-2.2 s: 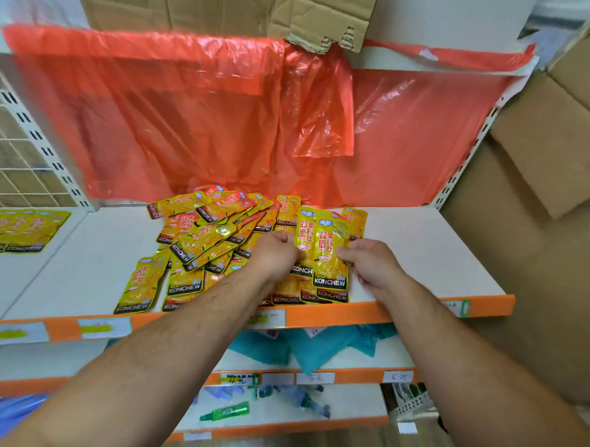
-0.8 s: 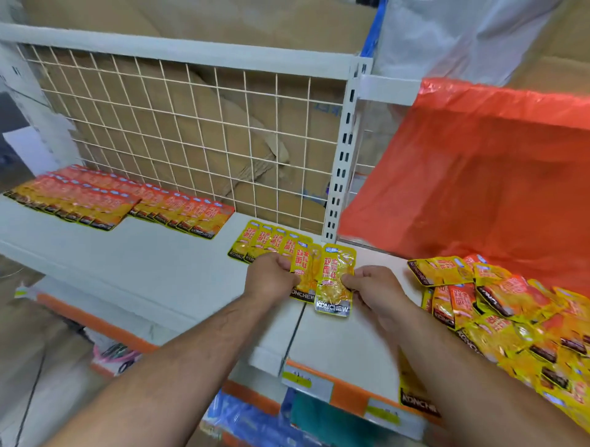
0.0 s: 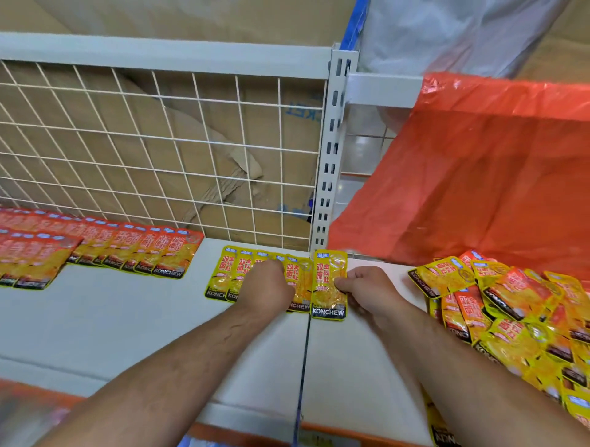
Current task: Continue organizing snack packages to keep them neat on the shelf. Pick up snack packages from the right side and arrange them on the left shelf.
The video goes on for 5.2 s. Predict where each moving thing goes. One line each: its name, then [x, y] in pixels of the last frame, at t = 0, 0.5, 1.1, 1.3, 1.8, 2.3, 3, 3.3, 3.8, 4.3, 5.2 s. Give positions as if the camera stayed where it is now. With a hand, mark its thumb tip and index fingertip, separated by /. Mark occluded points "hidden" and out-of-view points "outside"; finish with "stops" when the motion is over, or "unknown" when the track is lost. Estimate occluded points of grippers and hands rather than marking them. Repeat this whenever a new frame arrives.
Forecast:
left hand: [283, 286]/[278, 286] [290, 286]/[280, 290] [294, 292]/[283, 285] [298, 292]/[286, 282] [292, 285]/[284, 275] [298, 282]/[292, 264] [389, 349]/[388, 311] [484, 428]/[469, 364] outside outside outside
right hand: [333, 281]/[352, 285] [337, 289]/[358, 294] [328, 284]/[338, 288] [328, 286]/[338, 289] [333, 282]/[338, 278] [330, 278]/[343, 270] [397, 369]/[418, 342] [478, 440]/[501, 391] outside outside outside

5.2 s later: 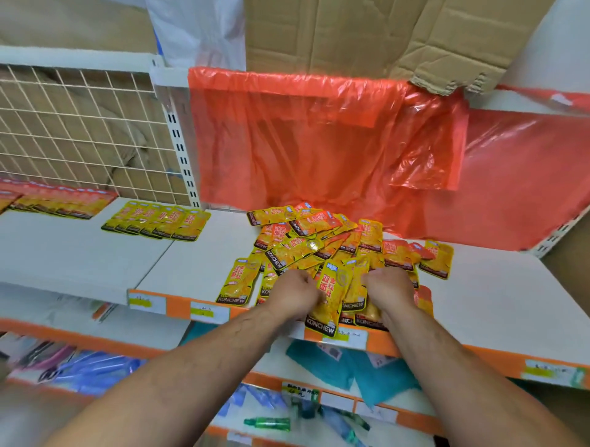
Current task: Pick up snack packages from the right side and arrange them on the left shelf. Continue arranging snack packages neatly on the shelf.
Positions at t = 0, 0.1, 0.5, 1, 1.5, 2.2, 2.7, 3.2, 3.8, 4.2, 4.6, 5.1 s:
yellow snack packet: [328, 297] [324, 289] [266, 276] [194, 231] [198, 223] [202, 226] [203, 225] [201, 219] [199, 224] stops
yellow snack packet: [356, 284] [360, 277] [294, 262] [217, 231] [217, 229] stops
red-orange snack packet: [314, 222] [314, 222] [314, 222] [314, 222] [314, 222] [314, 222] [314, 222] [314, 222] [314, 222] [319, 223] [310, 217] [346, 230]
left hand: [320, 291]/[312, 295] [314, 284]/[309, 292] [263, 276]/[250, 276] [192, 230]/[179, 228] [195, 221]/[184, 221] [199, 229]/[201, 218] [197, 228]/[200, 218] [196, 218]/[202, 211] [249, 229]/[258, 226] [303, 224]/[298, 224] [306, 218]/[294, 220] [337, 227]/[331, 222]
right hand: [367, 286]/[374, 287] [376, 283]/[380, 287] [298, 263]/[305, 253] [220, 236]/[222, 233] [220, 231]/[219, 226] [223, 230]/[220, 226] [228, 225]/[230, 227] [226, 220]/[230, 220] [267, 233]/[273, 233] [330, 238]/[332, 237] [345, 233]/[347, 237] [394, 258]/[407, 250]

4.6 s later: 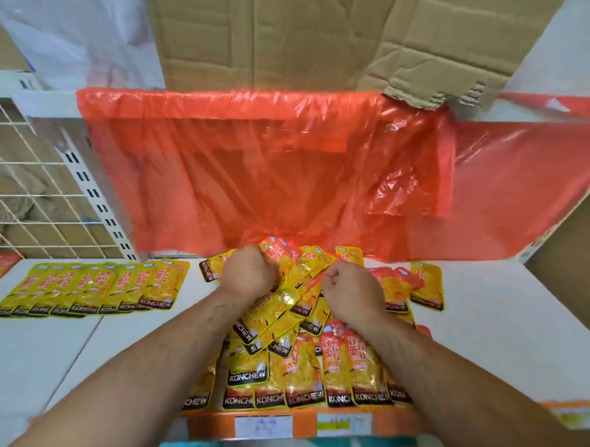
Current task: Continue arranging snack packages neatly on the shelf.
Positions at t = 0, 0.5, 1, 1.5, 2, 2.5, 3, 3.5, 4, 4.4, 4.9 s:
red-orange snack packet: [279, 256] [324, 268] [320, 272] [151, 313] outside outside outside outside outside outside outside
red-orange snack packet: [390, 288] [383, 283] [356, 276] [185, 312] outside outside outside outside outside outside outside
left hand: [275, 261]/[261, 264] [315, 269]/[307, 265] [316, 274]/[303, 268] [152, 322]/[132, 323] outside outside outside outside outside outside outside
right hand: [325, 276]/[327, 278] [384, 296]/[397, 282] [361, 285]/[361, 279] [188, 318]/[199, 316] outside outside outside outside outside outside outside

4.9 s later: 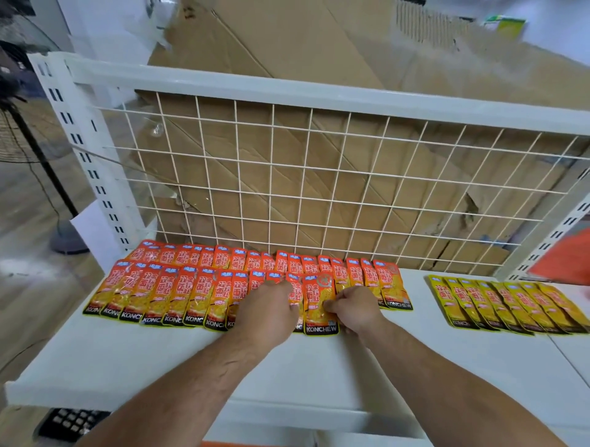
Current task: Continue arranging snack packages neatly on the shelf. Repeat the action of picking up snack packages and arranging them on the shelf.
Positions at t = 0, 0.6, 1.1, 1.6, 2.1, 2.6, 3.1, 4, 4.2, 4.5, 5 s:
yellow snack packet: hidden hidden hidden hidden outside outside outside outside outside outside [549, 442]
yellow snack packet: hidden hidden hidden hidden hidden outside outside outside outside outside [535, 416]
left hand: [299, 298]/[293, 285] [302, 297]/[296, 278] [411, 351]/[401, 309] outside outside outside outside outside outside outside [497, 429]/[502, 437]
right hand: [324, 304]/[333, 311] [328, 296]/[336, 307] [413, 360]/[429, 319] outside outside outside outside outside outside outside [540, 426]/[565, 434]

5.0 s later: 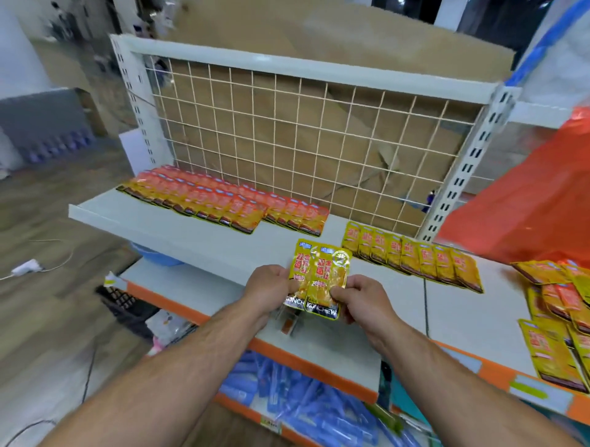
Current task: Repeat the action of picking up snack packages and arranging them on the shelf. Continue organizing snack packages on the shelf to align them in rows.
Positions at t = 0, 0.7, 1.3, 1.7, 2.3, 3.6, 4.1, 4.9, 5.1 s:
yellow snack packet: [301, 274] [333, 263] [430, 264] [384, 254] [350, 254] [349, 253] [355, 253] stops
yellow snack packet: [326, 281] [356, 275] [450, 280] [406, 266] [374, 263] [367, 257] [372, 260] stops
left hand: [298, 283]/[293, 281] [329, 272]/[324, 272] [424, 274]/[417, 267] [376, 265]/[371, 258] [346, 256]/[338, 259] [345, 254]/[339, 243] [372, 266]/[373, 248] outside outside
right hand: [331, 292]/[339, 294] [360, 284]/[373, 287] [452, 287]/[475, 295] [407, 273]/[429, 275] [378, 271]/[394, 270] [373, 262]/[381, 266] [386, 275]/[396, 267] outside outside

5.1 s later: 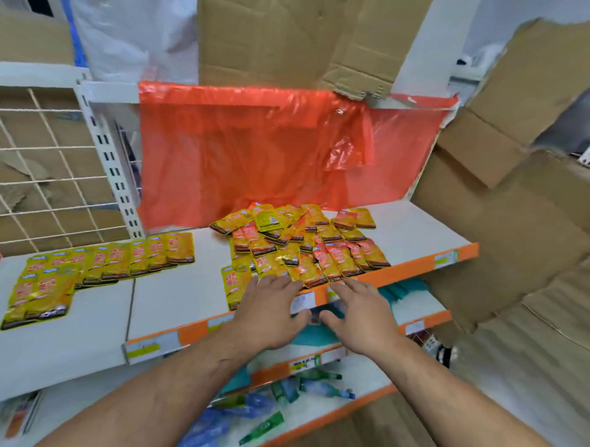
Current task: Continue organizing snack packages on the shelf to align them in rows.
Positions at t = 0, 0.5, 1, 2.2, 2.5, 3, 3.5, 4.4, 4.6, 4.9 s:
red-orange snack packet: [356, 255] [356, 255] [360, 258] [324, 263] [262, 295] [47, 404] outside outside outside outside
red-orange snack packet: [372, 253] [372, 253] [378, 247] [356, 252] [296, 281] [73, 393] outside outside outside outside
left hand: [308, 310]/[302, 280] [357, 262]/[351, 255] [368, 256]/[364, 250] [340, 265]/[343, 264] [283, 301]/[285, 301] [42, 435]/[40, 436] outside outside outside outside
right hand: [318, 309]/[328, 279] [362, 268]/[366, 253] [376, 249]/[388, 245] [358, 256]/[358, 256] [305, 286]/[308, 286] [86, 395]/[98, 394] outside outside outside outside

